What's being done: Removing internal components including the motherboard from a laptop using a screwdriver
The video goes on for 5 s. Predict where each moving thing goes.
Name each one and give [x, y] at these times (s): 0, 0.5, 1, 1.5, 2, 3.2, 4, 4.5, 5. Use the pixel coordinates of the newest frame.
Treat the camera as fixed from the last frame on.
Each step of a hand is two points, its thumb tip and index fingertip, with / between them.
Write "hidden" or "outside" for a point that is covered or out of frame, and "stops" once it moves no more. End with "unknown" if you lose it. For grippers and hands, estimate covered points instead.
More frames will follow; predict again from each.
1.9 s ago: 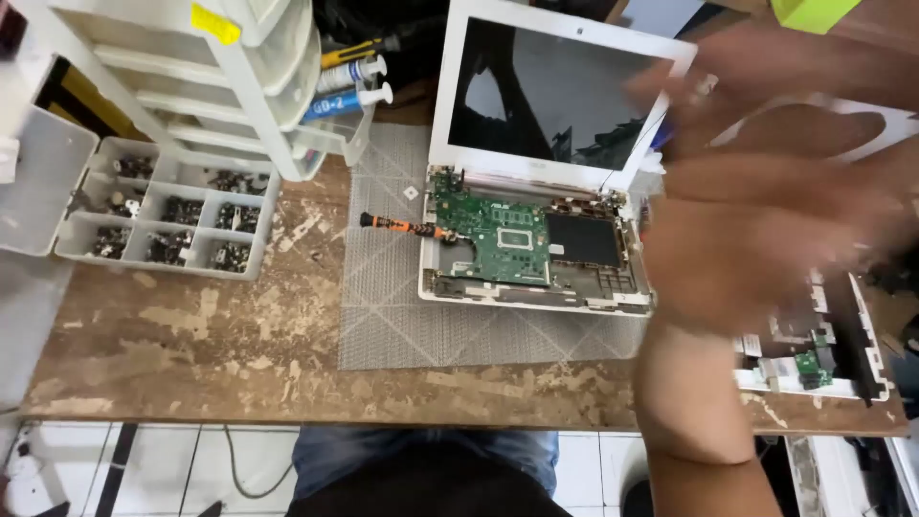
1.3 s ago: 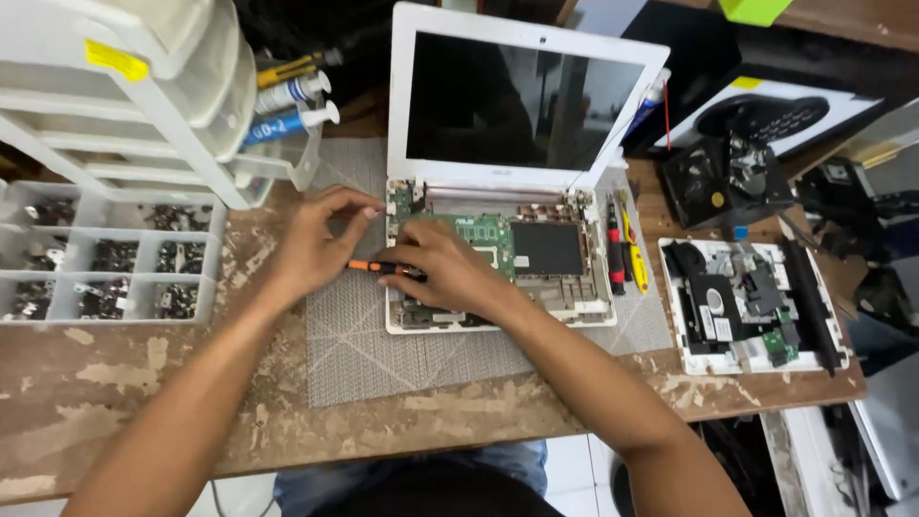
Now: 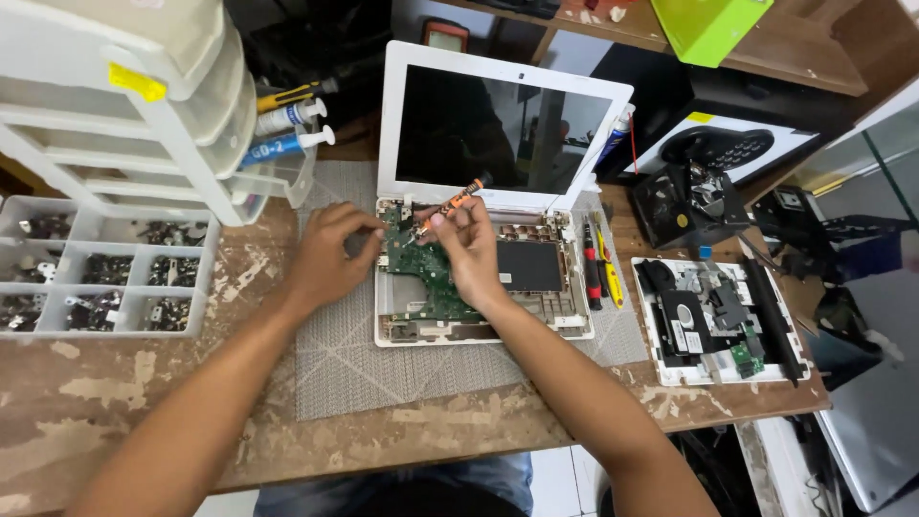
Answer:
orange and black precision screwdriver: [451, 205] [446, 215] [440, 214] [439, 220] [443, 222] [448, 231] stops
left hand: [380, 233]/[385, 230] [395, 251]/[403, 229] [391, 248]/[399, 228] [395, 252]/[395, 224] [396, 249]/[397, 227] [397, 251]/[404, 233] [398, 252]/[404, 235] [398, 250]/[404, 236] [398, 251]/[399, 241]
right hand: [439, 215]/[450, 207] [428, 225]/[438, 207] [429, 228]/[449, 194] [426, 232]/[443, 213] [426, 230]/[443, 216] [432, 225]/[445, 229] [447, 218]/[445, 237] [443, 220]/[443, 235] [437, 227]/[445, 235]

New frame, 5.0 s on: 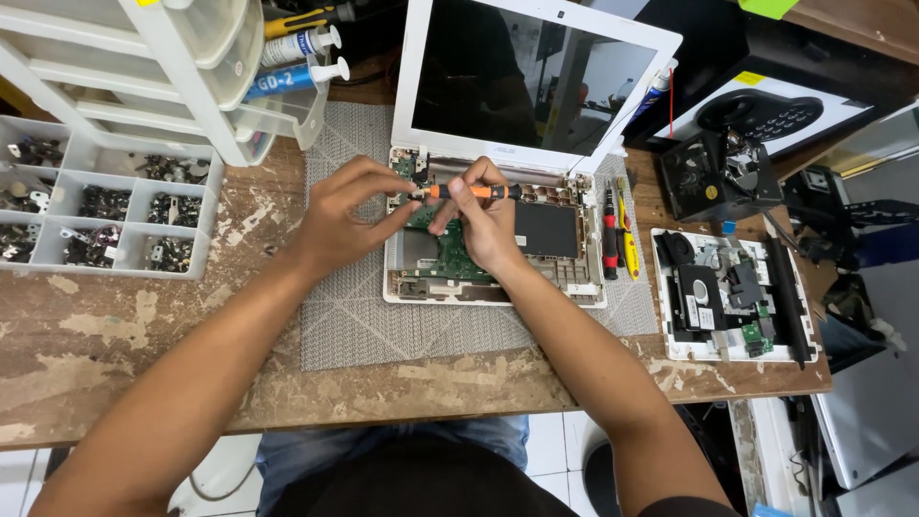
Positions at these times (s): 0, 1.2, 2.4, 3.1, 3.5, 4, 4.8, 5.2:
left hand: [415, 202]/[418, 191] [413, 206]/[420, 188] [415, 202]/[416, 195] [413, 198]/[418, 192] [408, 196]/[413, 194] [389, 170]/[400, 166] [393, 185]/[403, 176] [391, 187]/[402, 180]
right hand: [456, 179]/[464, 189] [463, 170]/[467, 193] [456, 181]/[467, 207] [442, 186]/[458, 222] [437, 188]/[455, 222] [464, 172]/[468, 203] [448, 178]/[472, 197] [442, 184]/[469, 188]

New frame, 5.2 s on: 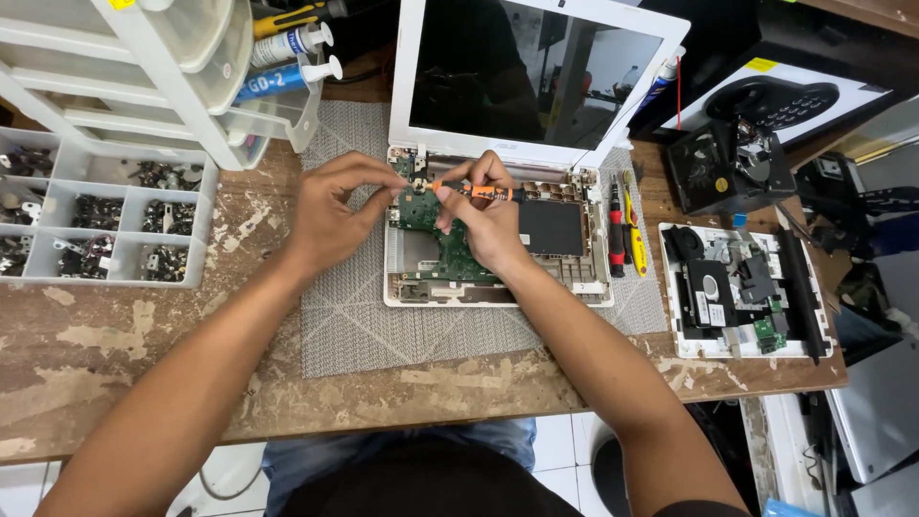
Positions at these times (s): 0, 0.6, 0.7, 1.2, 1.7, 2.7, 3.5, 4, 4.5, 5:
orange and black precision screwdriver: [470, 190] [508, 154] [518, 144] [547, 138] [536, 145] [538, 144] [534, 146] [521, 150] [516, 153] [453, 144]
left hand: [391, 191]/[402, 184] [416, 222]/[420, 174] [421, 235]/[433, 194] [458, 323]/[480, 223] [464, 323]/[469, 228] [469, 320]/[479, 226] [402, 212]/[418, 192] [402, 242]/[409, 174] [406, 236]/[402, 167] [410, 237]/[402, 164]
right hand: [443, 186]/[471, 190] [507, 144]/[502, 151] [527, 139]/[517, 150] [554, 124]/[541, 148] [551, 127]/[533, 144] [540, 125]/[532, 141] [542, 124]/[532, 139] [524, 131]/[515, 147] [519, 135]/[510, 148] [444, 150]/[458, 102]

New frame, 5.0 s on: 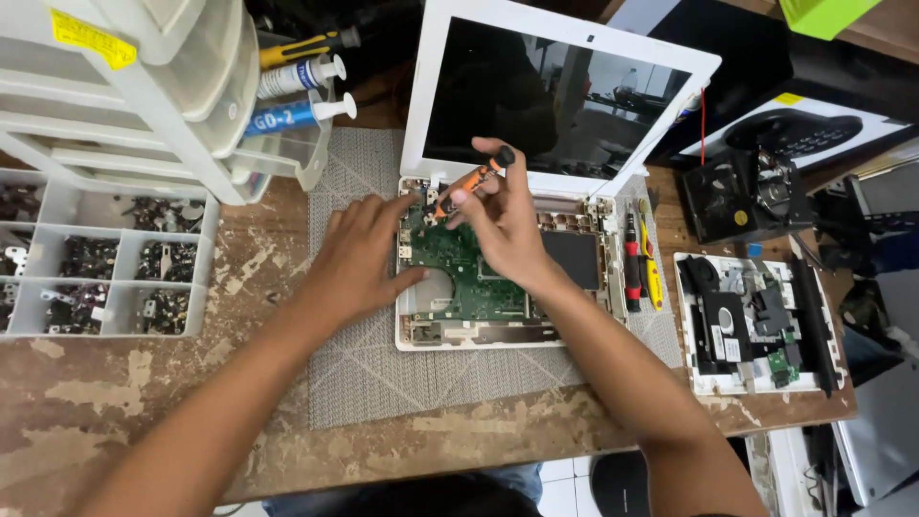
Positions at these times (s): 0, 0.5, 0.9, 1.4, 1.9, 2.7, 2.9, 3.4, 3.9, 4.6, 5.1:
orange and black precision screwdriver: [470, 184] [459, 183] [443, 195] [438, 199] [439, 200] [476, 169] [476, 170] [471, 177] [456, 185] [437, 201] [436, 199]
left hand: [421, 277]/[413, 200] [418, 274]/[403, 204] [416, 276]/[401, 224] [416, 275]/[399, 229] [417, 276]/[399, 230] [409, 236]/[406, 221] [413, 233]/[407, 222] [407, 229]/[411, 222] [407, 245]/[401, 205] stops
right hand: [460, 191]/[476, 140] [449, 200]/[482, 142] [432, 209]/[456, 153] [427, 218]/[441, 168] [428, 215]/[446, 164] [473, 183]/[519, 127] [473, 184]/[520, 126] [465, 191]/[511, 130] [444, 201]/[485, 141] [434, 209]/[443, 162] [422, 215]/[440, 168]

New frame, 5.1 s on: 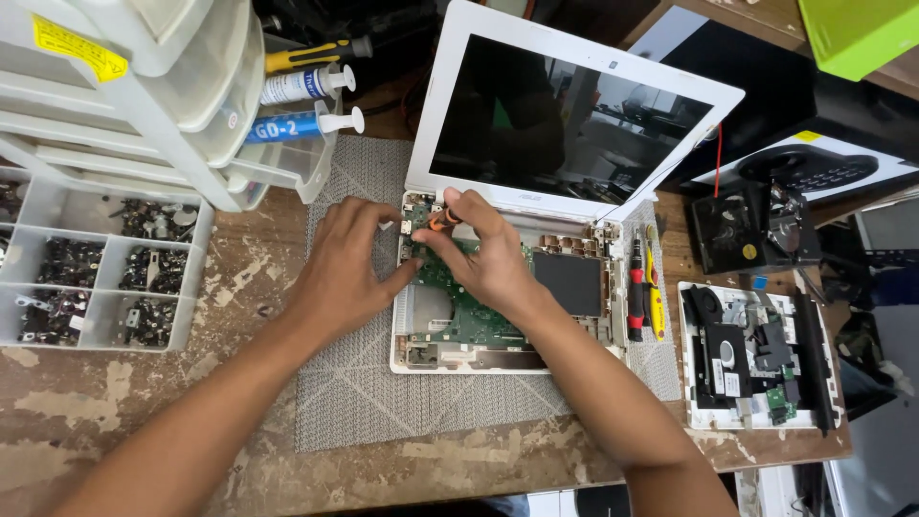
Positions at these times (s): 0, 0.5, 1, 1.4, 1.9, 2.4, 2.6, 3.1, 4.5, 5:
left hand: [409, 267]/[399, 219] [410, 267]/[398, 209] [375, 247]/[394, 202] [384, 238]/[395, 198] [369, 226]/[383, 189] [357, 228]/[383, 202] [375, 240]/[400, 220] [405, 268]/[406, 219] stops
right hand: [425, 234]/[447, 189] [416, 237]/[431, 198] [413, 237]/[443, 206] [417, 232]/[450, 197] [415, 235]/[445, 200] [418, 233]/[453, 197] [422, 234]/[442, 204] [413, 240]/[436, 208] [418, 230]/[459, 193] [417, 240]/[453, 207]

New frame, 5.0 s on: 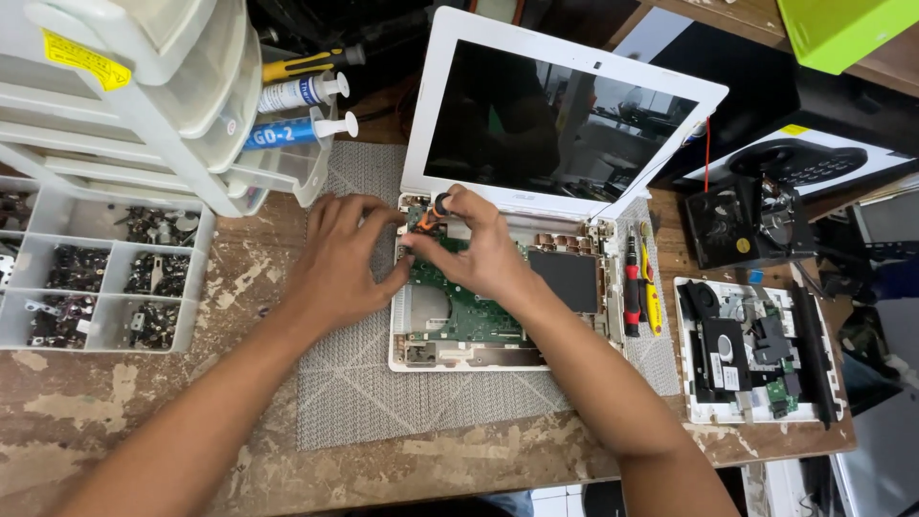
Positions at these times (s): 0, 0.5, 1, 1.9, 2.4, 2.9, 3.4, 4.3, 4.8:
right hand: [414, 239]/[448, 206] [413, 230]/[438, 196] [420, 224]/[461, 184] [422, 231]/[459, 193] [409, 245]/[441, 207] [406, 232]/[434, 200] [410, 228]/[445, 188] [408, 231]/[437, 198] [420, 225]/[469, 181]

